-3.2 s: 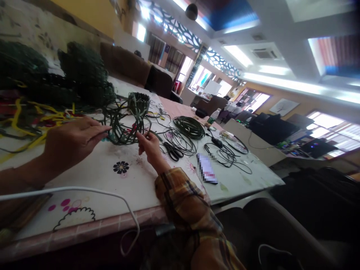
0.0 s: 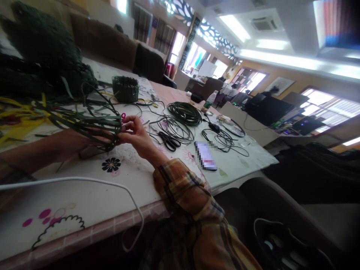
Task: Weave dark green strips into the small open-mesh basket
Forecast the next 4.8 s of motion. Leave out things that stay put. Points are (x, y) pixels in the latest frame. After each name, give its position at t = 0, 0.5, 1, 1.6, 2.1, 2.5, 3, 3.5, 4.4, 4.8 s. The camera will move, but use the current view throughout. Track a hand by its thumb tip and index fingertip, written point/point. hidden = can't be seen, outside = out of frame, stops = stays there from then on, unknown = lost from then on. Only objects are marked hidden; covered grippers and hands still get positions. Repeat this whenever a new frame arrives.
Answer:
small open-mesh dark green basket: (98, 127) (98, 128) (99, 128) (99, 127) (100, 127) (99, 127) (99, 128) (102, 125) stops
right hand: (116, 136)/(125, 122) (117, 135)/(125, 125) (118, 133)/(127, 125) (118, 134)/(128, 128) (116, 133)/(127, 129) (116, 133)/(127, 131) (115, 134)/(130, 132) (119, 132)/(132, 131) (121, 133)/(133, 135) (120, 135)/(130, 137)

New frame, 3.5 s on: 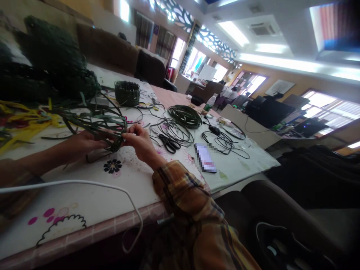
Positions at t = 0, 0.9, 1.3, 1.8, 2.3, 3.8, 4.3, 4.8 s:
small open-mesh dark green basket: (105, 127) (105, 124) (105, 125) (105, 124) (105, 124) (108, 126) (109, 126) (111, 124)
left hand: (114, 145)/(117, 139) (108, 142)/(109, 141) (111, 147)/(111, 143) (112, 147)/(110, 142) (109, 145)/(107, 143) (115, 147)/(111, 143) (113, 149)/(111, 142) (102, 149)/(107, 146)
right hand: (121, 134)/(133, 133) (123, 135)/(134, 137) (121, 137)/(131, 139) (121, 138)/(130, 139) (117, 137)/(129, 139) (118, 142)/(126, 139) (120, 145)/(125, 141) (124, 148)/(126, 146)

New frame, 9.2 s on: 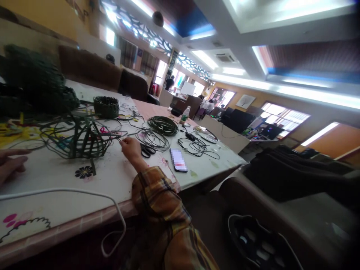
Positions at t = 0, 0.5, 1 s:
long thin dark green strip: (119, 140) (152, 135) (171, 111)
right hand: (121, 141)/(122, 143) (157, 140)/(155, 141) (174, 115)/(170, 117)

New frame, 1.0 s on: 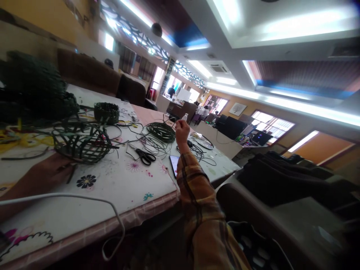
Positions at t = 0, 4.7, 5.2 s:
long thin dark green strip: (172, 120) (145, 182) (161, 168)
left hand: (72, 166)/(77, 163) (121, 184)/(121, 188) (32, 178)/(39, 176)
right hand: (175, 124)/(171, 126) (178, 146)/(157, 148) (179, 147)/(176, 148)

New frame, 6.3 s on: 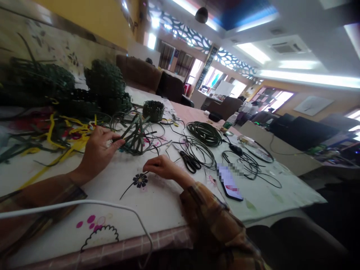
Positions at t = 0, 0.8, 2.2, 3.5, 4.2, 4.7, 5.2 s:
small open-mesh dark green basket: (133, 135) (143, 142) hidden (143, 137) (143, 137) (143, 140) (130, 131)
long thin dark green strip: (145, 173) (158, 170) (153, 155) (156, 153) (154, 152) (153, 154) (159, 148)
left hand: (124, 139)/(120, 137) (131, 148)/(131, 144) unknown
right hand: (144, 169)/(144, 172) (143, 161)/(148, 165) (151, 150)/(159, 158) (153, 153)/(151, 159) (155, 154)/(151, 154) (153, 159)/(154, 166) (161, 149)/(159, 154)

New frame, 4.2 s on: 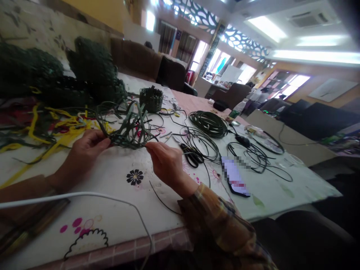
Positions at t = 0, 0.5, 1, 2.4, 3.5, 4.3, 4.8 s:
small open-mesh dark green basket: (128, 128) (129, 133) (114, 122) (135, 126) (131, 136) (129, 132) (129, 133)
long thin dark green strip: (147, 146) (147, 149) (153, 141) (153, 155) (146, 161) (153, 151) (143, 152)
left hand: (112, 140)/(112, 138) (116, 146)/(110, 145) (91, 126)/(97, 123) (112, 137)/(107, 134) (119, 143)/(118, 149) (116, 137)/(116, 141) (118, 141)/(118, 144)
right hand: (148, 148)/(145, 148) (147, 154)/(148, 161) (154, 142)/(153, 149) (144, 146)/(144, 146) (139, 153)/(148, 157) (148, 143)/(152, 135) (140, 153)/(143, 160)

